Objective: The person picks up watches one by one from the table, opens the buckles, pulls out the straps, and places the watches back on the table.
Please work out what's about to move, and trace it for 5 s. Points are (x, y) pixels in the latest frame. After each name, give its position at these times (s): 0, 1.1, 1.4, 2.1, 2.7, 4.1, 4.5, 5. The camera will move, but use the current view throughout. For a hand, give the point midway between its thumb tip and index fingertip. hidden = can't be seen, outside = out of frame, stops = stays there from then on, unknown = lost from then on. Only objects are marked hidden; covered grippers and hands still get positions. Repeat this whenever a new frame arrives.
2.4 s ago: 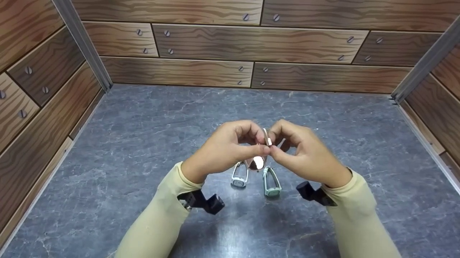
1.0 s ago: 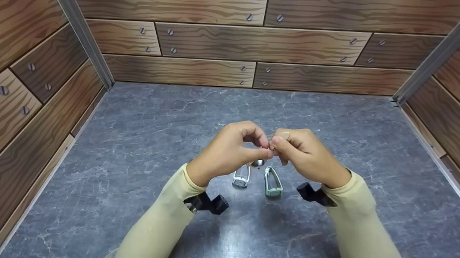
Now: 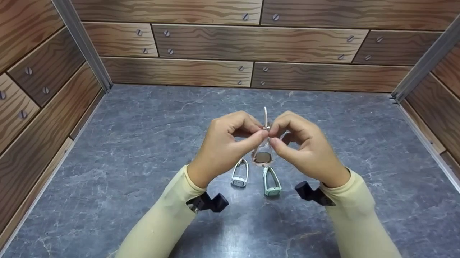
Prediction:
pink watch: (262, 149) (267, 152) (267, 153) (270, 158) (271, 153) (248, 157) (233, 163) (225, 168)
left hand: (270, 138) (276, 139) (275, 138) (274, 138) (262, 127) (249, 135) (235, 141) (230, 146)
right hand: (276, 141) (276, 141) (275, 141) (276, 143) (277, 141) (269, 139) (252, 147) (241, 153)

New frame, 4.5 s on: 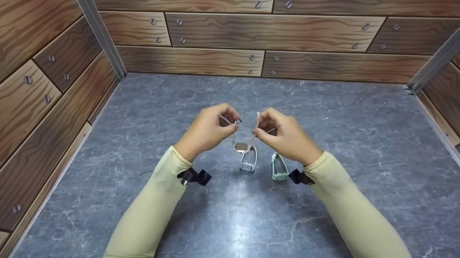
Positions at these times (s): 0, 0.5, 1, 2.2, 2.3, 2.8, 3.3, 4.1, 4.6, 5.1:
pink watch: (244, 143) (236, 148) (227, 153) stops
white watch: (249, 161) (249, 161) (249, 161) (249, 161) (249, 161) (249, 161) (249, 161) (250, 153) (251, 149) (258, 133)
left hand: (245, 127) (240, 132) (232, 136) (232, 125) (236, 117) (255, 132) (254, 150) (258, 146) (261, 143) (266, 129)
right hand: (261, 133) (251, 139) (242, 144) (250, 132) (258, 127) (281, 128) (279, 141) (278, 146) (278, 147) (279, 132)

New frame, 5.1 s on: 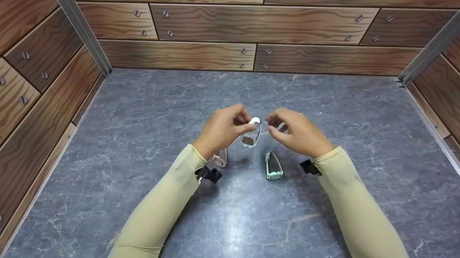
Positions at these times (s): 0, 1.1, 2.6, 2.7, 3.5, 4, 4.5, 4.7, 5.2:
white watch: (251, 133) (265, 130) (270, 138) (271, 138) (267, 131) (264, 130) (262, 129) (262, 126) (262, 130)
left hand: (259, 128) (275, 131) (275, 136) (275, 132) (267, 132) (264, 129) (268, 127) (266, 125) (271, 128)
right hand: (272, 130) (276, 130) (277, 137) (277, 134) (272, 131) (267, 131) (272, 126) (275, 121) (271, 125)

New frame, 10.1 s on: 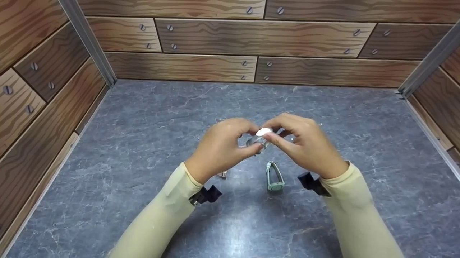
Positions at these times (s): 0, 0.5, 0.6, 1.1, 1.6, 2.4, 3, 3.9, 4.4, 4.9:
white watch: (260, 140) (261, 139) (261, 139) (262, 142) (260, 143) (261, 145) (262, 144) (259, 153) stops
left hand: (268, 143) (259, 149) (260, 149) (266, 144) (269, 145) (268, 147) (268, 146) (271, 150) stops
right hand: (268, 138) (270, 136) (272, 135) (267, 139) (268, 141) (271, 144) (272, 143) (272, 146) (271, 148) (275, 148)

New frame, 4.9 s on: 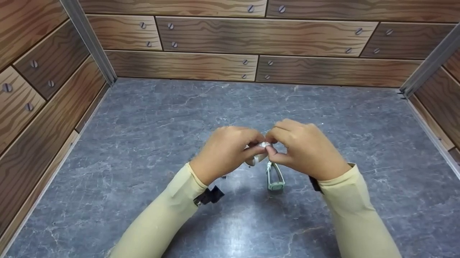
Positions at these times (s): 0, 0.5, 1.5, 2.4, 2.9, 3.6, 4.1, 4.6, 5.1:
white watch: (259, 154) (257, 152) (257, 149) (262, 146) (263, 147) (266, 145) (266, 145) (268, 142) (261, 156)
left hand: (272, 151) (272, 145) (269, 150) (274, 144) (270, 150) (273, 147) (273, 148) (275, 144) (267, 161)
right hand: (276, 148) (279, 141) (272, 148) (278, 141) (278, 145) (276, 142) (277, 144) (276, 136) (272, 157)

